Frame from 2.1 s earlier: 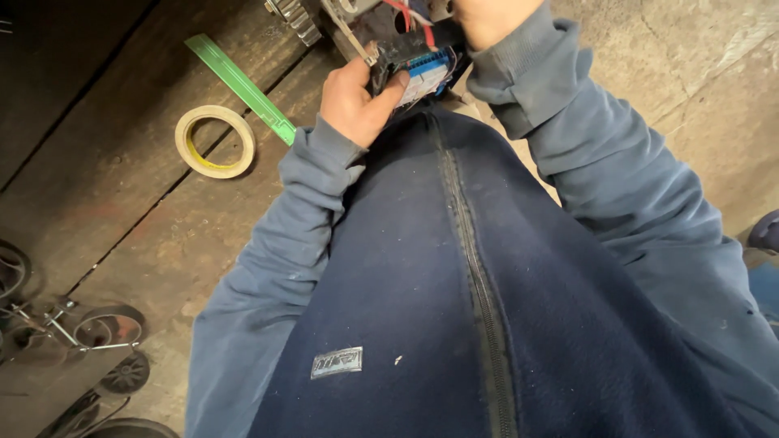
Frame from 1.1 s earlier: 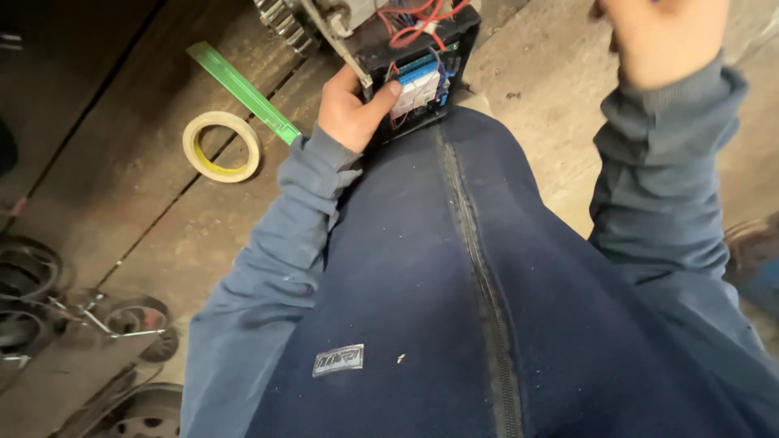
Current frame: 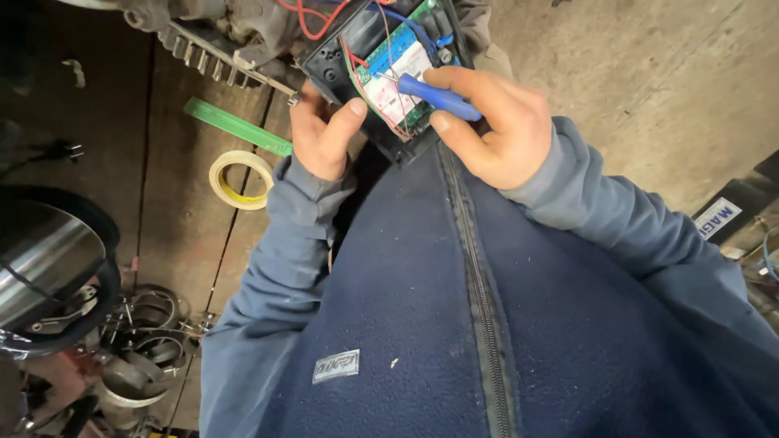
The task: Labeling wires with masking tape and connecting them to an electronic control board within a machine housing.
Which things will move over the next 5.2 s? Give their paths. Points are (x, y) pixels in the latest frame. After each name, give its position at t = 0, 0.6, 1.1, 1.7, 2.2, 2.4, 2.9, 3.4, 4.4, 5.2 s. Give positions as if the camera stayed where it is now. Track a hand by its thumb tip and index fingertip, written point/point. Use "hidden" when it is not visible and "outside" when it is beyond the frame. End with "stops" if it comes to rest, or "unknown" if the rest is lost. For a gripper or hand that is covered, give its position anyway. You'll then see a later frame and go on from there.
blue-handled screwdriver: (431, 95) (417, 100) (414, 101) (413, 105) (404, 108) (396, 102) (408, 103) (397, 114) (376, 126) (368, 100)
left hand: (360, 105)/(354, 62) (362, 109)/(355, 67) (365, 111)/(362, 70) (368, 115)/(369, 75) (367, 120)/(366, 78) (369, 123)/(368, 84) (375, 128)/(372, 99) (370, 123)/(368, 97) (362, 118)/(360, 92) (362, 117)/(361, 94)
right hand: (440, 117)/(435, 77) (430, 121)/(416, 96) (419, 117)/(407, 95) (419, 122)/(407, 102) (404, 127)/(396, 101) (420, 132)/(393, 110) (446, 130)/(400, 117) (397, 160)/(397, 112) (396, 142)/(361, 126) (402, 144)/(370, 101)

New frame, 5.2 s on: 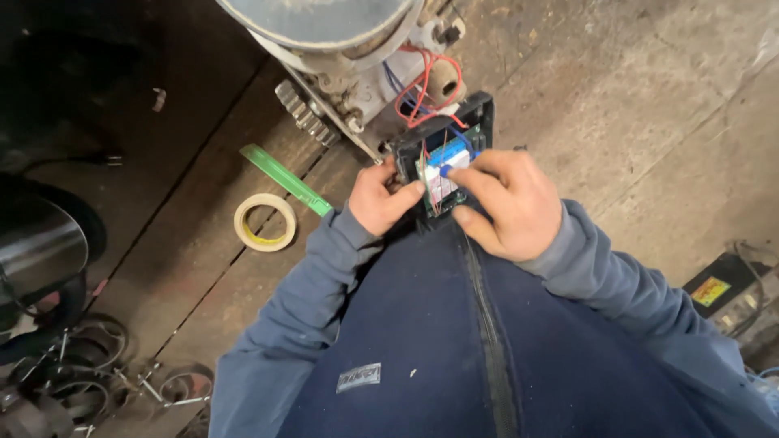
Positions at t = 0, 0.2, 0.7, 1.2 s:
blue-handled screwdriver: (450, 174) (451, 172) (452, 175) (449, 190)
right hand: (463, 210)/(456, 174) (459, 210)/(452, 182) (478, 200)/(460, 189) (458, 234)/(430, 217)

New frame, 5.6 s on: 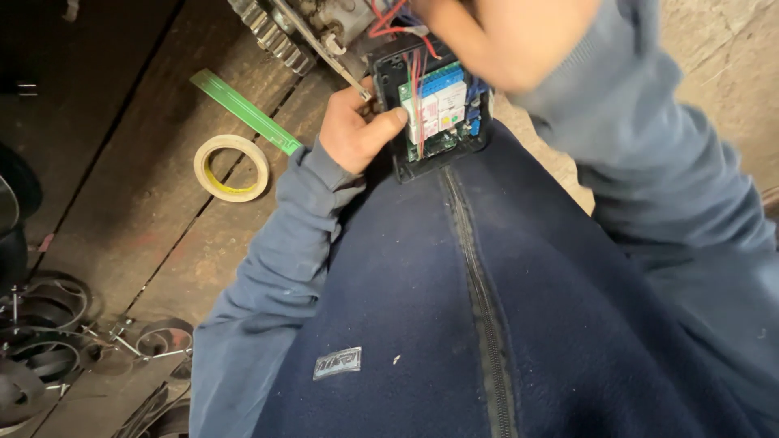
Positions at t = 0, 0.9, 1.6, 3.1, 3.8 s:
blue-handled screwdriver: hidden (474, 123) (463, 117) stops

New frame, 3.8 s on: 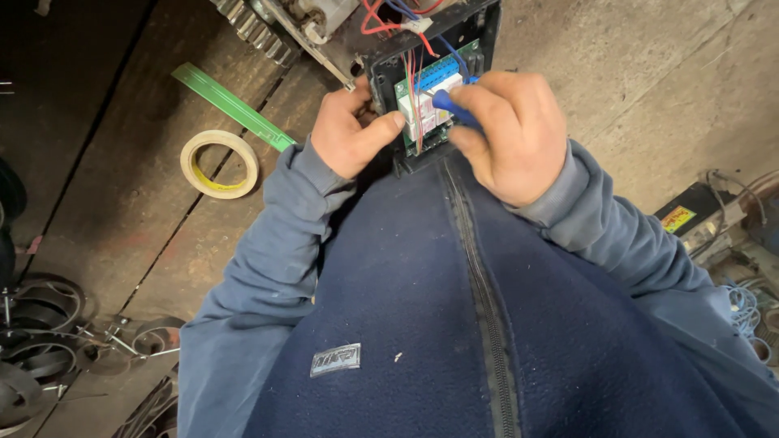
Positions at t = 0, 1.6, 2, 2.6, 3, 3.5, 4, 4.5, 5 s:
blue-handled screwdriver: (453, 107) hidden hidden hidden hidden hidden (474, 72) hidden hidden

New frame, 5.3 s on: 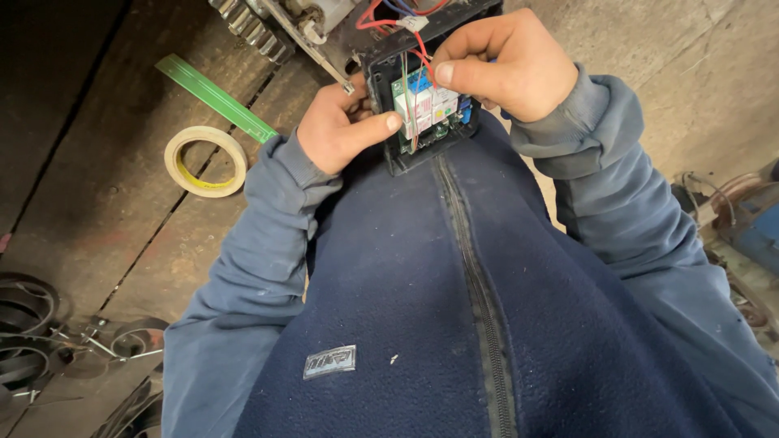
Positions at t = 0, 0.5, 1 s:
blue-handled screwdriver: hidden (534, 70) (497, 92)
left hand: (396, 121)/(407, 83) (387, 122)/(401, 94) (374, 108)/(392, 73)
right hand: (442, 72)/(436, 76) (486, 73)/(471, 64) (457, 95)/(451, 74)

